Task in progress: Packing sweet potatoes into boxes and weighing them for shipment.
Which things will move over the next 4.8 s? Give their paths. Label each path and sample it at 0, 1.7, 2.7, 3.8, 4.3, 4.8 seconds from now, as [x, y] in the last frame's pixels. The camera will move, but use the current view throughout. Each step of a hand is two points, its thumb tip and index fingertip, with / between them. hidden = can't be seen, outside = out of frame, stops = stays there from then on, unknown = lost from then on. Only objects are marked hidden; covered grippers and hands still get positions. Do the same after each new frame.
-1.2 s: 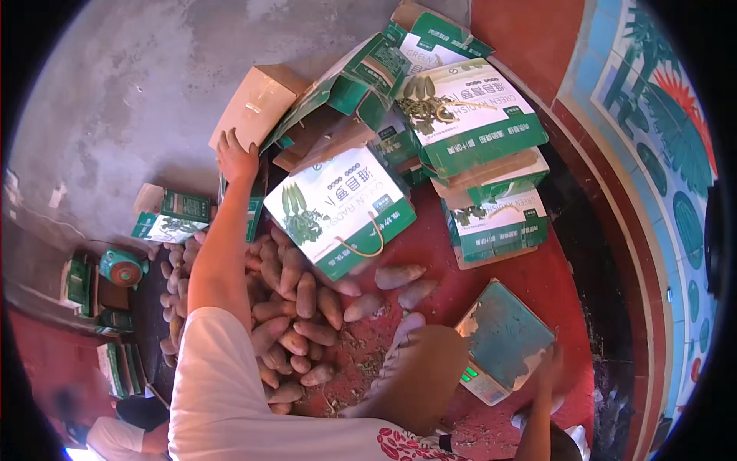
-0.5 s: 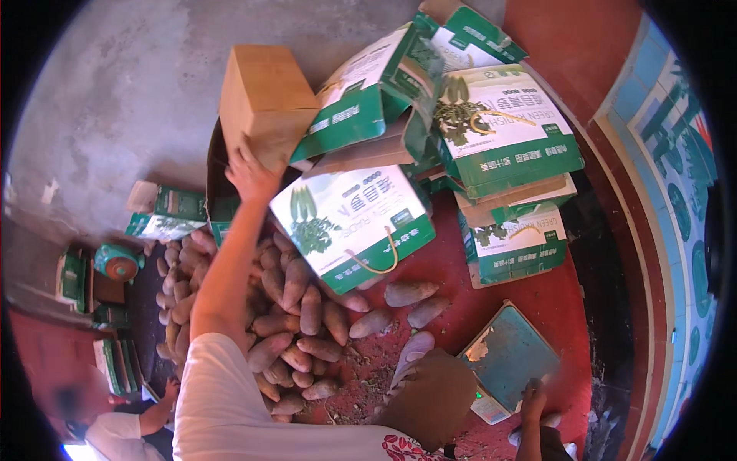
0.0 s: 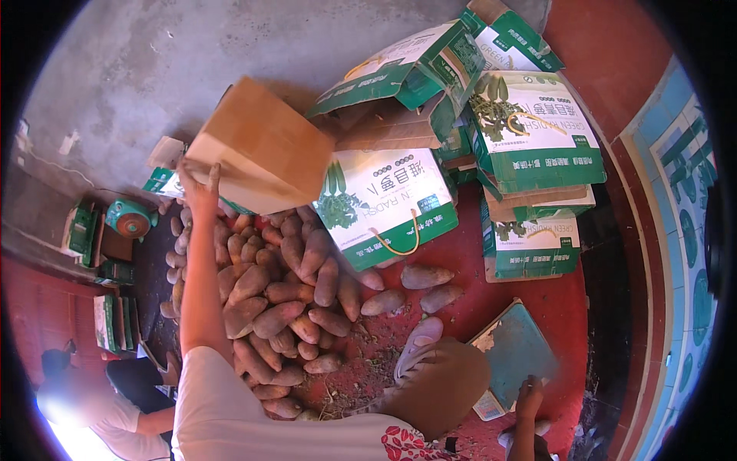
plain brown cardboard box: [260, 146] [425, 236] outside hidden hidden hidden
left hand: [221, 162]/[188, 154] [373, 192]/[370, 173] [578, 357]/[582, 342] [375, 267]/[370, 257] [365, 264]/[361, 266] [364, 255]/[371, 256]
right hand: [528, 384]/[532, 378] [549, 390]/[557, 379] outside outside [582, 406]/[580, 399] [572, 402]/[570, 396]

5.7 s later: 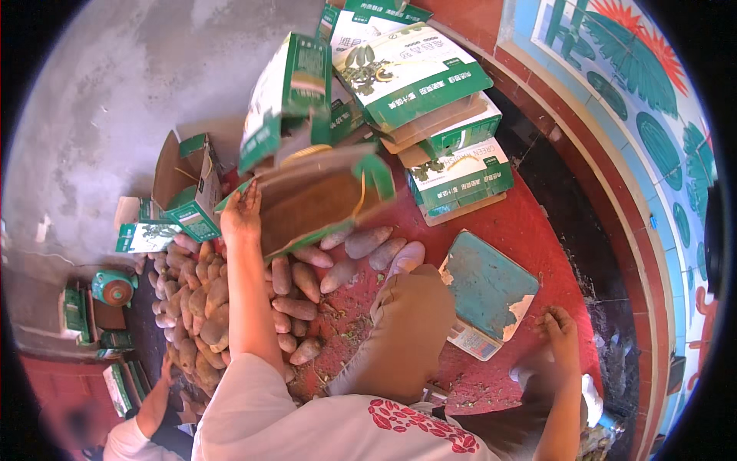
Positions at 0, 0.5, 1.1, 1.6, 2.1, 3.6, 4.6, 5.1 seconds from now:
green and white radish gift box: [311, 202] [276, 259] [375, 249] [578, 308] [533, 295] [567, 341] stops
left hand: [237, 193]/[241, 189] [170, 222]/[174, 213] [152, 129]/[165, 106] [543, 162]/[547, 148] [500, 202]/[504, 205] [607, 240]/[626, 247] [657, 278]/[655, 294] [651, 269]/[652, 297]
right hand: [551, 317]/[546, 311] [543, 324]/[539, 318] [544, 325]/[558, 292] [593, 317]/[631, 294] [576, 315]/[586, 298] [573, 284]/[610, 251] [654, 318]/[661, 305] [650, 314]/[650, 302]

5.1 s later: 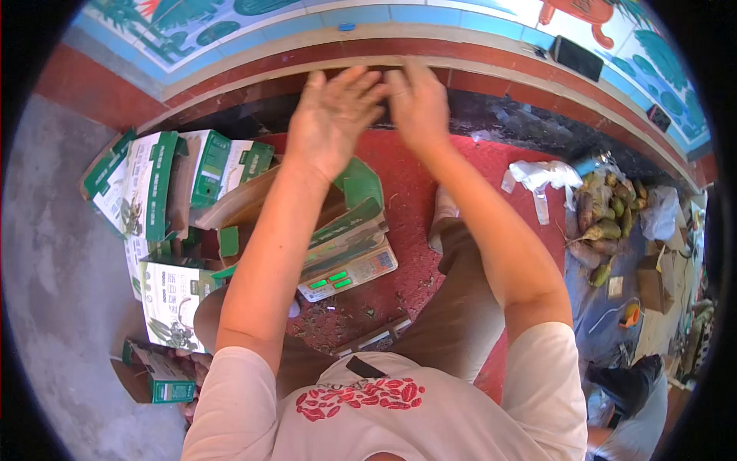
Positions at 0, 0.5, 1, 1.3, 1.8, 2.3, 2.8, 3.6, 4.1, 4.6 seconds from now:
green and white radish gift box: [322, 219] [322, 219] [322, 219] [322, 219] [322, 219] [322, 219] [322, 219] [322, 219] [265, 230] [270, 229]
left hand: [317, 75]/[372, 74] [299, 91]/[353, 76] [259, 105]/[324, 89] [261, 113]/[328, 98] [267, 127]/[332, 103] [230, 138]/[311, 112] [292, 116]/[340, 101] [329, 114]/[373, 99] [139, 276]/[154, 251] [243, 379]/[245, 379]
right hand: [380, 85]/[379, 78] [321, 121]/[325, 86] [334, 113]/[334, 68] [364, 97]/[363, 64] [313, 147]/[296, 106] [324, 107]/[326, 80] [326, 93]/[324, 105] [348, 93]/[348, 76] [326, 166]/[326, 137] [320, 233]/[303, 218]

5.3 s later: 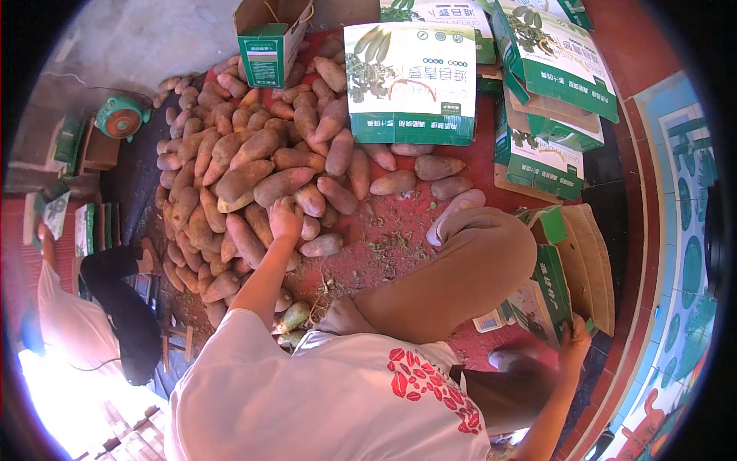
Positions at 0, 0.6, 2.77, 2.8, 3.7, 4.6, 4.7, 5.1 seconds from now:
green and white radish gift box: [561, 274] [558, 283] [577, 255] [577, 255] [594, 275] [597, 286] stops
green and white radish gift box: [410, 83] [410, 83] [395, 76] [400, 78] [433, 104] [605, 31] [605, 61] [608, 65]
left hand: [299, 207]/[296, 202] [282, 220]/[277, 217] [377, 138]/[377, 141] [376, 136]/[379, 140] [359, 47]/[362, 48] outside [552, 24]/[560, 32] [565, 50]/[571, 56]
right hand: [569, 325]/[571, 312] [565, 340]/[575, 330] [567, 327]/[576, 317] [565, 328]/[575, 318] [567, 315]/[577, 310] [559, 319]/[567, 315] [558, 319]/[567, 314] unknown

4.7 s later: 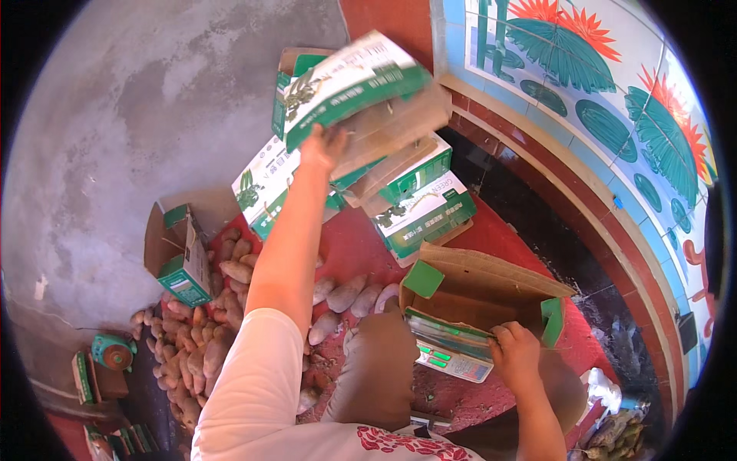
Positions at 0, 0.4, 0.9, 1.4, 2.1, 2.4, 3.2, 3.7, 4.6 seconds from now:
green and white radish gift box: [363, 101] [374, 97] [374, 118] stops
sweet potato: [324, 327] [324, 327] [324, 327] [324, 327] [324, 327] [324, 327] [336, 364] [313, 386] [319, 390]
sweet potato: [366, 300] [366, 300] [366, 300] [366, 300] [366, 300] [366, 300] [337, 339] [319, 362] [317, 365]
left hand: [309, 125]/[322, 121] [340, 128]/[351, 124] [324, 181]/[333, 188] [318, 352]/[314, 349] [349, 304]/[344, 288] [347, 303]/[343, 293] [346, 354]/[325, 341] [324, 380]/[305, 359] [308, 380]/[309, 370]

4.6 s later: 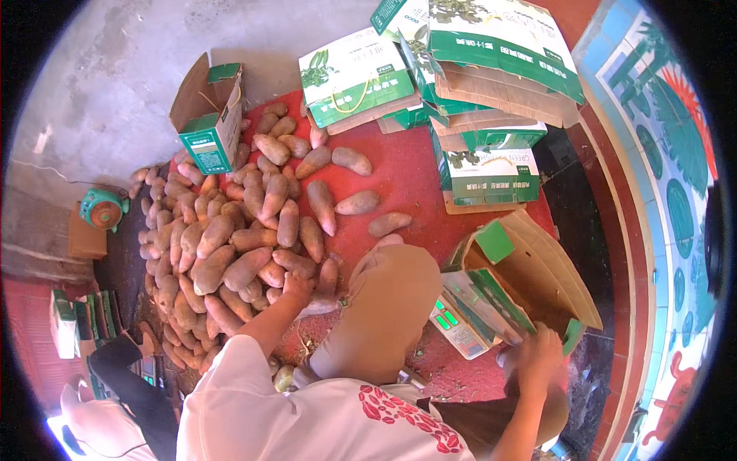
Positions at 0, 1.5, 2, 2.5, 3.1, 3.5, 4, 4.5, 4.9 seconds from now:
green and white radish gift box: [524, 282] [506, 293] [519, 303] [526, 308] [522, 309] [524, 302] [524, 305] [529, 303] [534, 298]
green and white radish gift box: [357, 81] [325, 116] [293, 156] outside [538, 16] [524, 31] [531, 27] [533, 27] [528, 33]
left hand: [309, 290]/[313, 279] [273, 110]/[272, 106] [205, 128]/[216, 115] unknown
right hand: [532, 335]/[541, 326] [526, 339]/[540, 328] [518, 330]/[532, 323] [513, 334]/[526, 329] [512, 335]/[526, 328] [517, 332]/[530, 324] stops

